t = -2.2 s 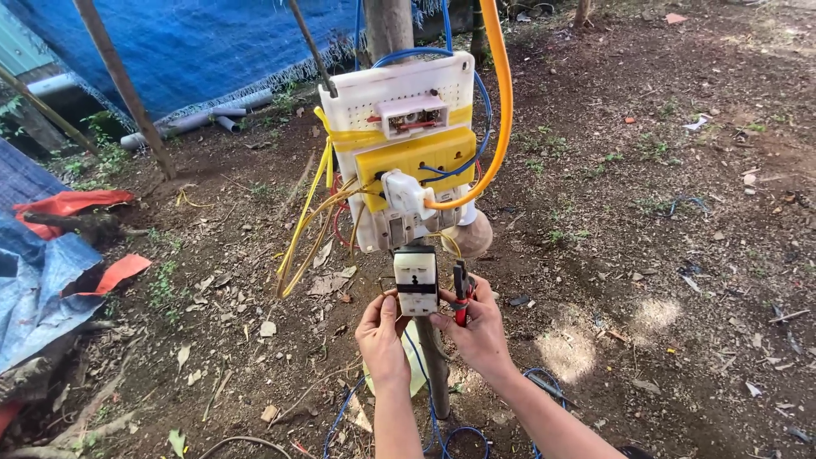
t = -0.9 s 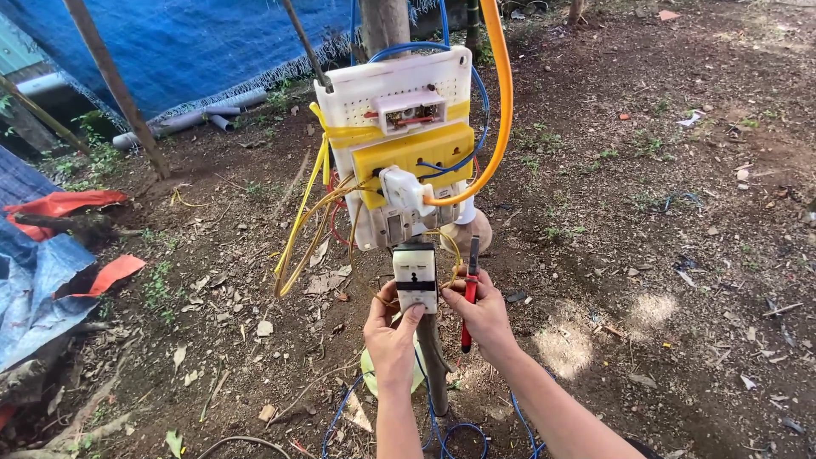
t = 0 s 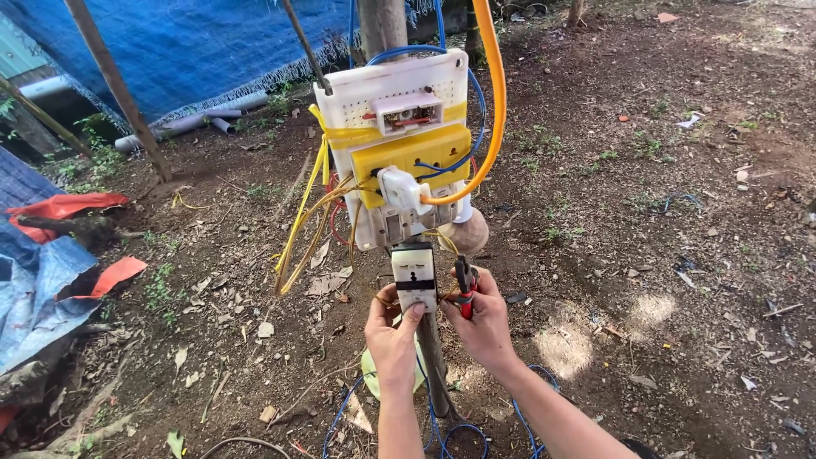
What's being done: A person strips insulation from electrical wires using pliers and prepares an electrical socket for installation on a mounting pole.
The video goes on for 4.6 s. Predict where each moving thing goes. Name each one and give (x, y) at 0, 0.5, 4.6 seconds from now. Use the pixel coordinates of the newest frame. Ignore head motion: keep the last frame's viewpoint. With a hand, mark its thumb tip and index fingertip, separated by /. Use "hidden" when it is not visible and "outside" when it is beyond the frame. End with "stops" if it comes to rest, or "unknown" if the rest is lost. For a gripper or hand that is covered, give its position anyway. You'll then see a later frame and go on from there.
red-handled pliers: (465, 287) (465, 280) (581, 338)
right hand: (442, 304)/(443, 300) (442, 307)/(446, 295) (592, 372)/(598, 357)

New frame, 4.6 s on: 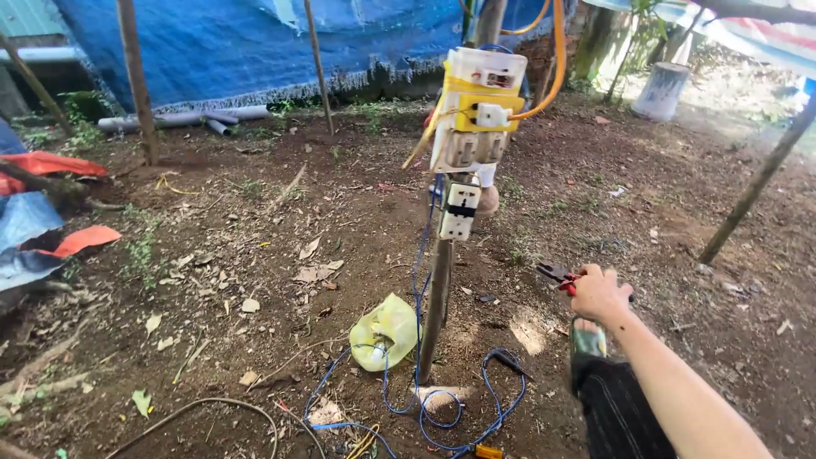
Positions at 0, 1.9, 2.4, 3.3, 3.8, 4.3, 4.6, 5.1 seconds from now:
red-handled pliers: (562, 279) (524, 331) (523, 308) (525, 317) (520, 323) (543, 326) (555, 317) (538, 324)
right hand: (570, 301)/(573, 294) (548, 337)/(549, 340) (526, 332)/(543, 328) (542, 327)/(546, 329) (541, 333)/(544, 334) (560, 336)/(559, 332) (568, 324)/(573, 326) (562, 337)/(554, 329)

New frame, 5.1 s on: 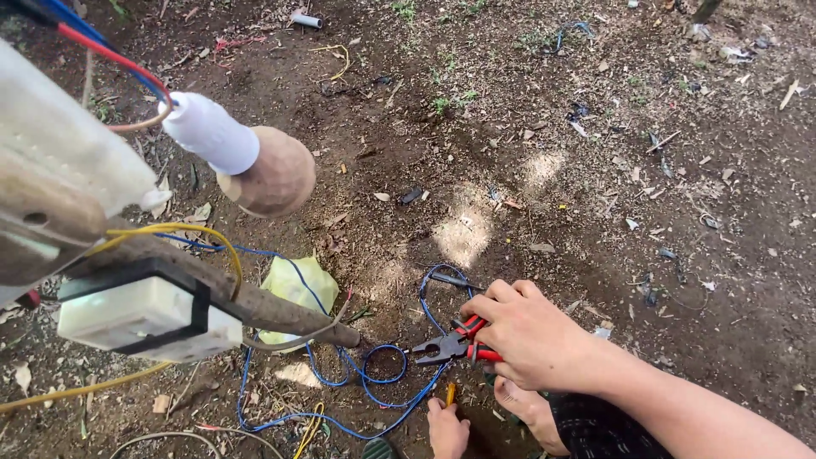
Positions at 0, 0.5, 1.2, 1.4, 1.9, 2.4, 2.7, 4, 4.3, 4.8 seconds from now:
red-handled pliers: (458, 346) (457, 339) (436, 340) (431, 335) (443, 294) (463, 266) (472, 259) (441, 280) (459, 280) (473, 282)
small orange tool: (450, 394) (365, 329) (374, 325) stops
left hand: (467, 420)/(457, 411) (393, 358)/(368, 344) (366, 374)/(350, 354) (377, 357)/(366, 333) (479, 341)/(474, 339) outside/(353, 450) outside/(353, 444) outside outside/(342, 448) (348, 443)/(341, 438)
right hand: (494, 365)/(483, 344) (484, 360)/(485, 338) (462, 371)/(485, 350) (454, 361)/(472, 342) (456, 329)/(462, 309) (462, 300)/(492, 291) (473, 287)/(494, 275) (450, 313)/(469, 298) (459, 309)/(484, 292) (477, 313)/(494, 293)

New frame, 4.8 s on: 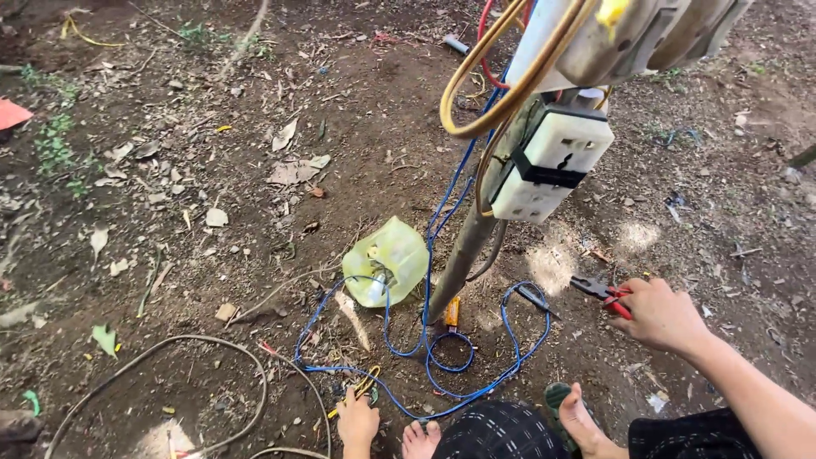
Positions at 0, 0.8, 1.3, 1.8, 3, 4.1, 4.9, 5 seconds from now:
red-handled pliers: (606, 296) (562, 320) (539, 372) (585, 336) (559, 368) (580, 364) (576, 372) (576, 371)
short folded yellow wire: (358, 390) (365, 439) (411, 405) (490, 380) (523, 355) (542, 367) (480, 411) (477, 410)
left hand: (384, 422)/(375, 416) (370, 450)/(364, 436) (407, 399)/(398, 397) (430, 410)/(361, 361) (517, 362)/(512, 344) (532, 368)/(529, 354) (520, 375)/(516, 364) (516, 374)/(514, 364)
right hand: (605, 324)/(622, 312) (571, 350)/(593, 332) (536, 418)/(495, 393) (553, 363)/(539, 357) (574, 412)/(559, 386) (600, 388)/(596, 385) (596, 397)/(585, 394) (596, 397)/(586, 394)

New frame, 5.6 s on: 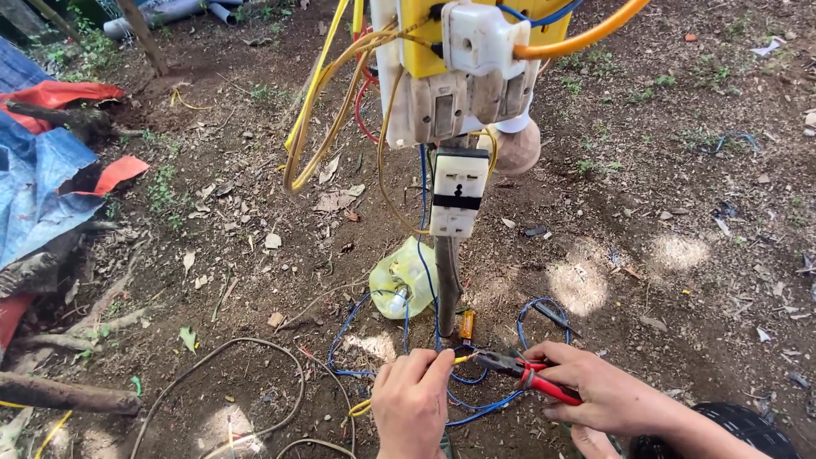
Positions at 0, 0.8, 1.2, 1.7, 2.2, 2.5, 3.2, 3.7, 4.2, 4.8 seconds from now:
red-handled pliers: (525, 372) (512, 375) (509, 383) (536, 370) (519, 420) (517, 427) (504, 390) (527, 414) (529, 407) (521, 394)
short folded yellow wire: (408, 382) (454, 375) (453, 383) (423, 327) (405, 375) (399, 356) (402, 355) (422, 341) (402, 360) (461, 396)
left hand: (451, 359)/(451, 354) (450, 371)/(447, 390) (446, 377)/(451, 388) (376, 387)/(326, 334) (415, 376)/(409, 372) (402, 352)/(401, 352) (403, 341)/(398, 350) (443, 383)/(412, 352) (458, 390)/(452, 374) (456, 400)/(462, 420)
right hand: (541, 419)/(530, 400) (528, 389)/(534, 385) (547, 403)/(531, 386) (556, 420)/(528, 412) outside outside (532, 395)/(546, 394) outside/(529, 456) outside/(532, 452) (565, 391)/(565, 394)

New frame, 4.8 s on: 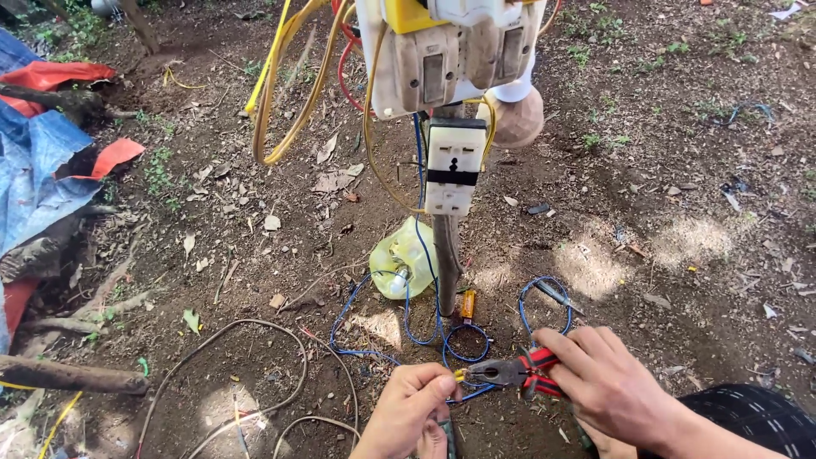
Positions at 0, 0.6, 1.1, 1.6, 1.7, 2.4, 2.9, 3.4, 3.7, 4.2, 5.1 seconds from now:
red-handled pliers: (519, 372) (521, 367) (514, 362) (513, 359) (512, 356) (511, 358) (516, 363) (505, 349) (510, 337) (526, 339) (523, 347)
short folded yellow wire: (458, 375) (434, 348) (391, 353) (387, 357) (387, 354) (393, 355) (408, 349) (425, 318) (444, 310) (466, 304) (472, 316)
left hand: (453, 379)/(459, 398) (445, 364)/(446, 364) (447, 355)/(441, 354) (447, 354)/(441, 355) (445, 352)/(440, 353) (454, 355)/(445, 357) (459, 362)/(457, 360) (435, 336)/(447, 327) (462, 325)/(464, 311) (483, 328)/(495, 321) (478, 334)/(493, 340)
right hand: (564, 369)/(565, 372) (545, 407)/(512, 389) (531, 385)/(521, 376) (544, 384)/(527, 367) (550, 383)/(523, 362) (549, 369)/(532, 363) (556, 379)/(539, 365) (521, 392)/(507, 367) (513, 366)/(508, 341) (535, 376)/(522, 362) (543, 395)/(518, 373)

